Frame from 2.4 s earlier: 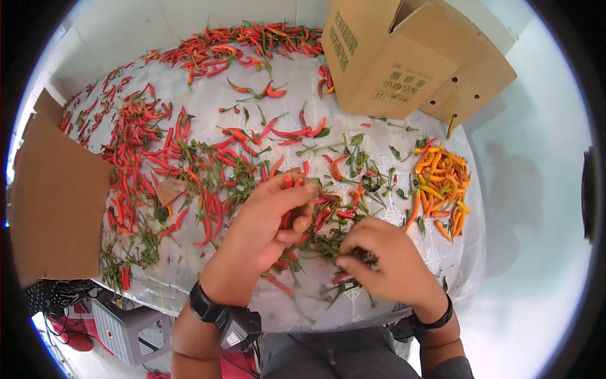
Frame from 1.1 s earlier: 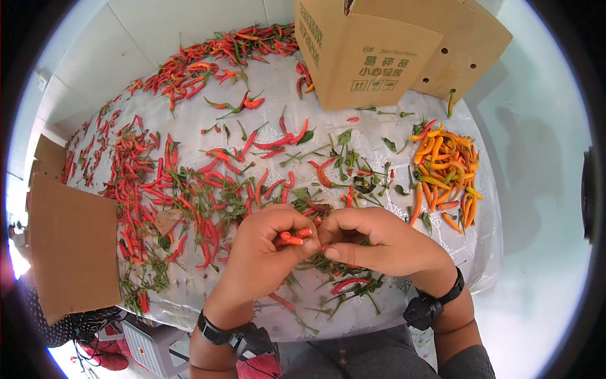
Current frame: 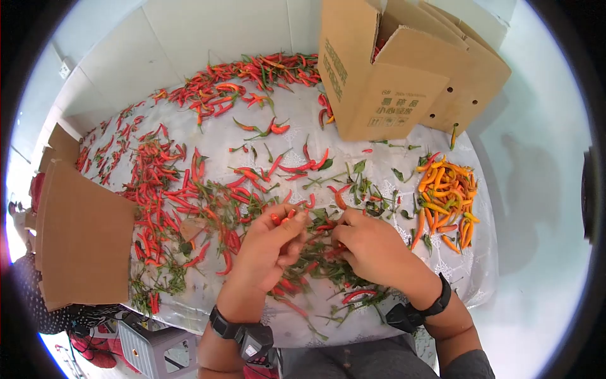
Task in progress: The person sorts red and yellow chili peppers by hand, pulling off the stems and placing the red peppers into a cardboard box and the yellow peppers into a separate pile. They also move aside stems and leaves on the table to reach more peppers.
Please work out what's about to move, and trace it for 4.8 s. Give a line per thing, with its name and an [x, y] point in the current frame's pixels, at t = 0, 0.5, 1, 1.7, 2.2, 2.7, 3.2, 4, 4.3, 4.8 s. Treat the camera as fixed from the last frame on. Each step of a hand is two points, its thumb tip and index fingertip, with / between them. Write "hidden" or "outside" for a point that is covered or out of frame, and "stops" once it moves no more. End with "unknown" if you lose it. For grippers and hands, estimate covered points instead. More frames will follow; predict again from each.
small bunch of red chili peppers: [284, 222] [313, 234] [299, 227] [329, 255] [327, 254] [287, 222] [321, 233] [320, 252] [311, 255] [310, 247]
left hand: [299, 212]/[301, 218] [331, 233]/[329, 227] [316, 226]/[316, 215] [333, 262]/[331, 252] [332, 242]/[336, 231] [297, 218]/[299, 218] [331, 229]/[330, 220] [319, 225]/[333, 236] [322, 225]/[332, 231] [326, 232]/[329, 233]
right hand: [342, 253]/[335, 239] [339, 254]/[341, 240] [366, 249]/[362, 237] [373, 229]/[374, 220] [348, 248]/[347, 231] [346, 239]/[346, 227] [366, 224]/[370, 218] [361, 245]/[368, 229] [375, 225]/[379, 218] [370, 269]/[364, 260]

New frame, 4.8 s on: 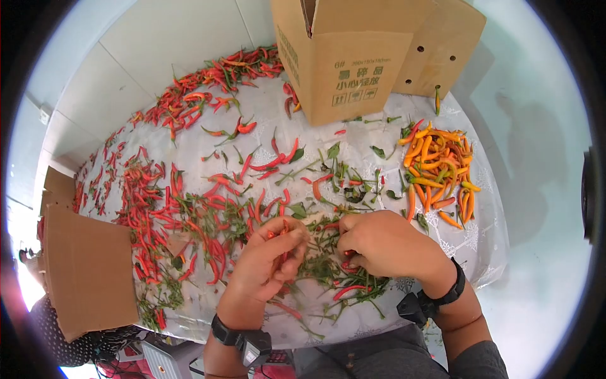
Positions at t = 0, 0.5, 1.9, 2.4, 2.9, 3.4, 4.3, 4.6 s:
small bunch of red chili peppers: [281, 248] [296, 252] [264, 243] [297, 264] [260, 244] [252, 242] [278, 253] [283, 253]
left hand: [296, 230]/[300, 231] [299, 230]/[309, 232] [276, 223]/[280, 222] [296, 226]/[316, 237] [260, 219]/[271, 217] [247, 210]/[263, 215] [278, 229]/[292, 226] [281, 232]/[299, 224]
right hand: [356, 261]/[349, 252] [363, 265]/[356, 244] [358, 266]/[357, 258] [316, 273]/[315, 256] [347, 282]/[345, 274] [345, 297]/[345, 287] [336, 218]/[318, 183] [331, 225]/[328, 206]

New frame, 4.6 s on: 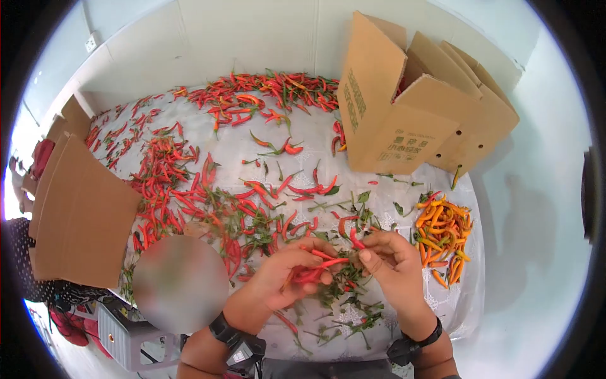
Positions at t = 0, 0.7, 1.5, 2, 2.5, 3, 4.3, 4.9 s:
small bunch of red chili peppers: [312, 271] [137, 322] hidden hidden hidden hidden hidden hidden
yellow-green chili pepper: hidden hidden hidden [326, 256] [325, 264] [379, 231] hidden hidden
left hand: [318, 253]/[331, 250] [128, 313]/[127, 306] [211, 363]/[215, 357] [301, 268]/[299, 259] [305, 281]/[306, 271] [244, 303]/[245, 294] [288, 314]/[287, 308] [278, 352]/[279, 346]
right hand: [361, 258]/[361, 243] [317, 308]/[305, 296] [289, 296]/[289, 284] [315, 268]/[316, 256] [309, 272]/[313, 268] [369, 238]/[371, 230] [298, 310]/[301, 303] [297, 336]/[296, 334]

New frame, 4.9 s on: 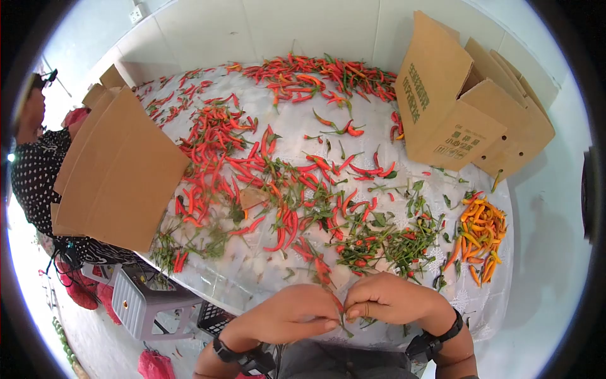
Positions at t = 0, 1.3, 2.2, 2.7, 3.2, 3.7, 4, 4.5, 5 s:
pile of green stems and leaves: [388, 248] [409, 250] [420, 282] [410, 291] [443, 335] hidden hidden hidden hidden
left hand: [332, 327]/[332, 321] [361, 260]/[365, 248] [344, 265]/[349, 246] [341, 308]/[363, 278] [345, 293]/[353, 282] [339, 286]/[343, 277] [332, 259]/[337, 248] [312, 225]/[310, 216] [320, 232]/[315, 224]
right hand: [353, 311]/[349, 311] [420, 233]/[425, 212] [418, 281]/[420, 259] [367, 320]/[396, 282] [433, 345]/[442, 331] [445, 317]/[452, 300] [425, 251]/[427, 232] [389, 262]/[395, 243] [397, 305]/[401, 296]

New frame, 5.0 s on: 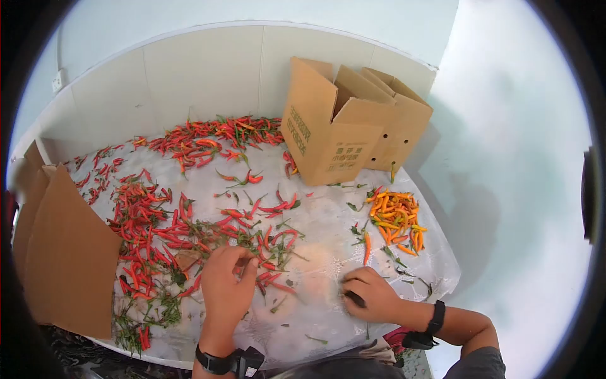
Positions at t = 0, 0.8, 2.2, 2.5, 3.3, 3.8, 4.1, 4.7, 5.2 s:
heap of red chili peppers with stems: [229, 134] [229, 134] [221, 129] [213, 131] [252, 217] [264, 256] [290, 241] [295, 212] [295, 212]
loose pile of red chili peppers: [138, 210] [138, 210] [140, 202] [132, 203] [219, 263] [213, 259] [214, 253] [221, 235] [221, 235]
left hand: [254, 262]/[247, 258] [225, 256]/[219, 247] [144, 202]/[126, 195] [150, 195]/[131, 193] [234, 223]/[224, 203] [250, 270]/[224, 237] [283, 268]/[270, 247] [269, 244]/[257, 236] [257, 227]/[249, 221]
right hand: [348, 300]/[346, 290] [415, 343]/[413, 333] [236, 132]/[251, 117] [231, 113]/[250, 106] [240, 203]/[241, 191] [286, 257]/[282, 241] [319, 256]/[321, 248] [332, 230]/[324, 222] [326, 221]/[324, 208]

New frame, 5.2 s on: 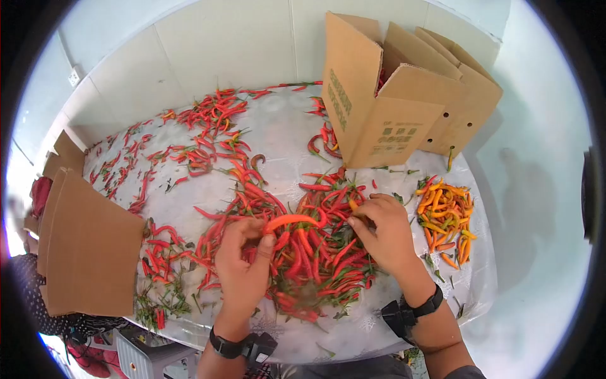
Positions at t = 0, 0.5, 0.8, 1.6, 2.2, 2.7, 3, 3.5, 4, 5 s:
orange-red chili pepper: [289, 220] [311, 253] [327, 271] [353, 227] [345, 240] [347, 272] [350, 267] [355, 260] [361, 253] [340, 279]
brownish-orange chili pepper: [355, 207] [349, 217] [344, 226] stops
red chili pepper: hidden hidden hidden hidden [316, 237] [311, 269] [330, 258] [325, 241] [345, 245] [327, 271]
curved red chili pepper: hidden hidden [319, 219] [319, 219] [319, 219] [319, 219] [319, 219] [319, 219] [315, 259] [316, 273]
left hand: [268, 233]/[261, 223] [298, 254]/[290, 244] [309, 269]/[306, 258] [278, 263]/[274, 258] [280, 252]/[277, 243] [308, 273]/[298, 255] [297, 261]/[293, 256] [278, 247]/[273, 247] [295, 258]/[288, 244] [302, 281]/[305, 270]
right hand: [361, 221]/[360, 205] [356, 226]/[358, 211] [318, 289]/[321, 261] [345, 241]/[348, 227] [329, 245]/[333, 233] [325, 277]/[321, 267] [326, 272]/[333, 261] [328, 241]/[321, 219] [334, 257]/[334, 246] [315, 287]/[322, 271]

